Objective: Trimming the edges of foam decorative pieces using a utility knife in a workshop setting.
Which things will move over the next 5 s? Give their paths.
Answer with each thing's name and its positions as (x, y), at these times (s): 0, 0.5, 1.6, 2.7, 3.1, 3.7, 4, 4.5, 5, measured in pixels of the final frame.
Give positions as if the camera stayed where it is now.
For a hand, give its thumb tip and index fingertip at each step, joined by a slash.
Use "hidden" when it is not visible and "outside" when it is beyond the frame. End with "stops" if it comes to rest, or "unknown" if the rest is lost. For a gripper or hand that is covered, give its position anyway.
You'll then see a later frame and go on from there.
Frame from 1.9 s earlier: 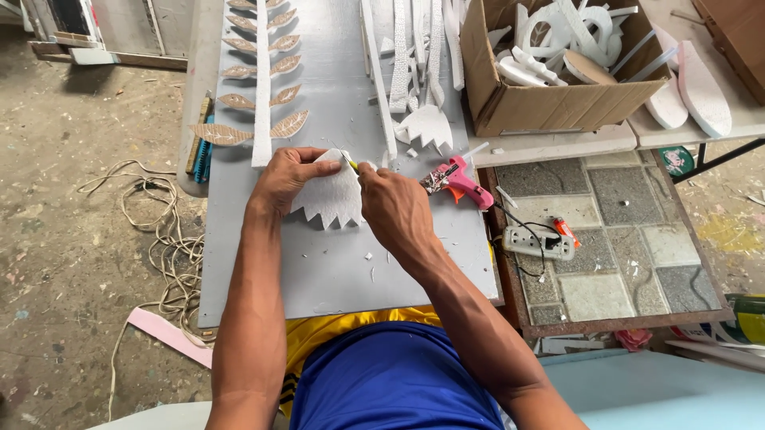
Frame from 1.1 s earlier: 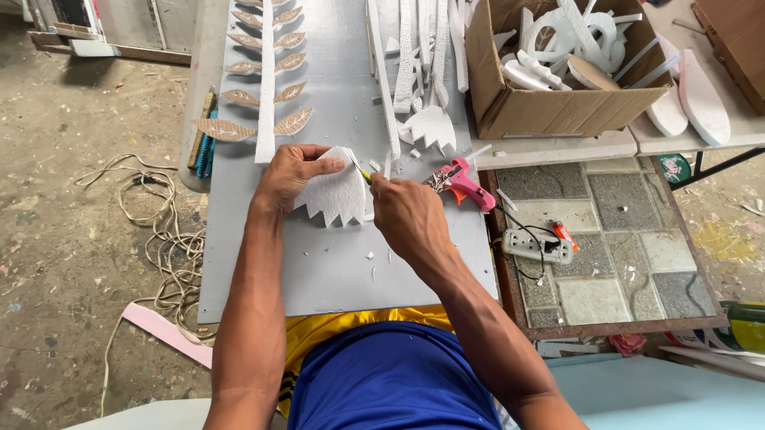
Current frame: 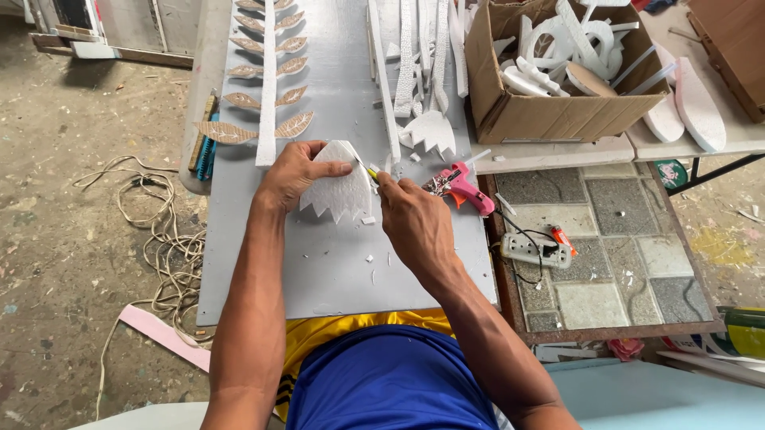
white zigzag-edged foam flower piece: (338, 185) (337, 174) (331, 168) (324, 163) (322, 159) (319, 130) (325, 132) (341, 128) (330, 130)
yellow and black utility knife: (373, 174) (372, 168) (371, 177) (366, 176) (368, 175) (398, 162) (393, 144) (396, 132) (409, 130)
left hand: (357, 171)/(349, 159) (358, 165)/(348, 146) (348, 157)/(336, 141) (340, 152)/(328, 136) (337, 145)/(325, 133) (326, 140)/(311, 117) (341, 151)/(333, 137) (355, 180)/(268, 133) (350, 150)/(339, 135)
right hand: (385, 191)/(379, 177) (385, 187)/(379, 171) (384, 200)/(379, 183) (380, 199)/(374, 180) (379, 199)/(374, 182) (403, 180)/(399, 170) (380, 154)/(374, 150) (376, 142)/(377, 136) (397, 123)/(393, 107)

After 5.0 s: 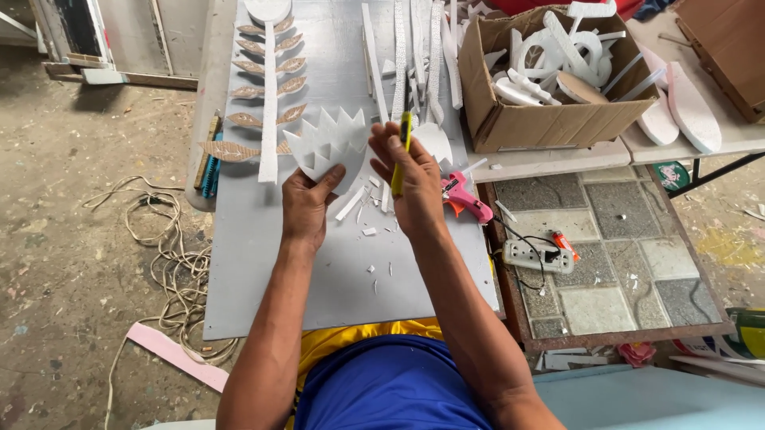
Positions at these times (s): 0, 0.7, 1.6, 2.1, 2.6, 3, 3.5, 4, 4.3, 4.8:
white zigzag-edged foam flower piece: (327, 146) (321, 145) (321, 145) (319, 145) (317, 146) (313, 144) stops
yellow and black utility knife: (403, 143) (373, 165) (364, 159) (363, 159) (359, 160) (355, 162) (355, 161) (354, 164) (353, 174) (354, 174)
left hand: (347, 165)/(336, 150) (342, 160)/(329, 158) (344, 157)/(329, 156) (341, 159)/(325, 156) (340, 158)/(324, 153) stops
right hand: (391, 137)/(387, 122) (372, 180)/(375, 166) (368, 175)/(370, 160) (368, 176)/(366, 162) (364, 177)/(364, 166) (358, 182)/(360, 169) (361, 180)/(361, 174) (359, 181)/(359, 177) (358, 194)/(358, 188) (357, 193)/(359, 186)

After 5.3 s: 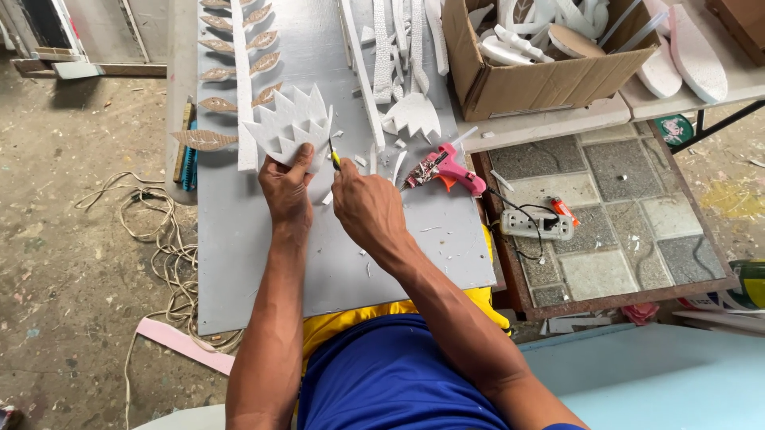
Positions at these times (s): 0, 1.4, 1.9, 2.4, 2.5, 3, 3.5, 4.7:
yellow and black utility knife: (336, 159) (333, 169) (331, 170) (327, 169) (328, 173) (330, 180) (348, 183) (353, 174)
right hand: (342, 176)/(343, 170) (337, 186)/(339, 179) (335, 185)/(335, 183) (332, 185)/(334, 186) (333, 190)/(337, 193) (334, 198)/(340, 199) (354, 197)/(351, 198) (350, 187)/(364, 182)

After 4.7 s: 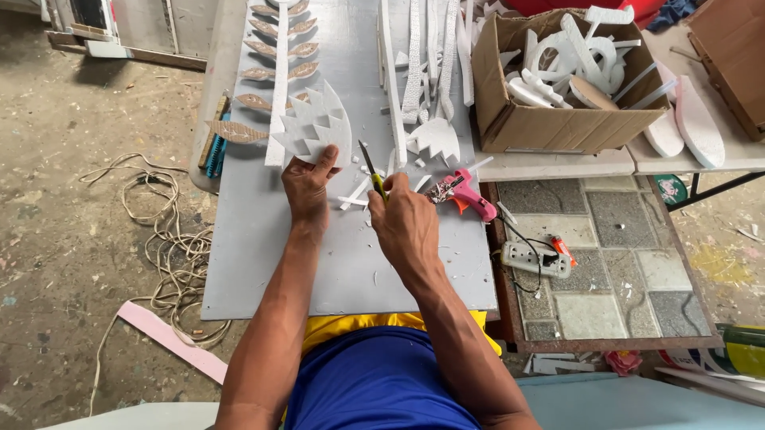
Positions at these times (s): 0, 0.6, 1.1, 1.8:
yellow and black utility knife: (378, 183) (359, 186) (354, 185) (352, 181)
right hand: (374, 195)/(387, 192) (354, 198)/(361, 186) (351, 200)/(357, 191) (349, 194)/(356, 191)

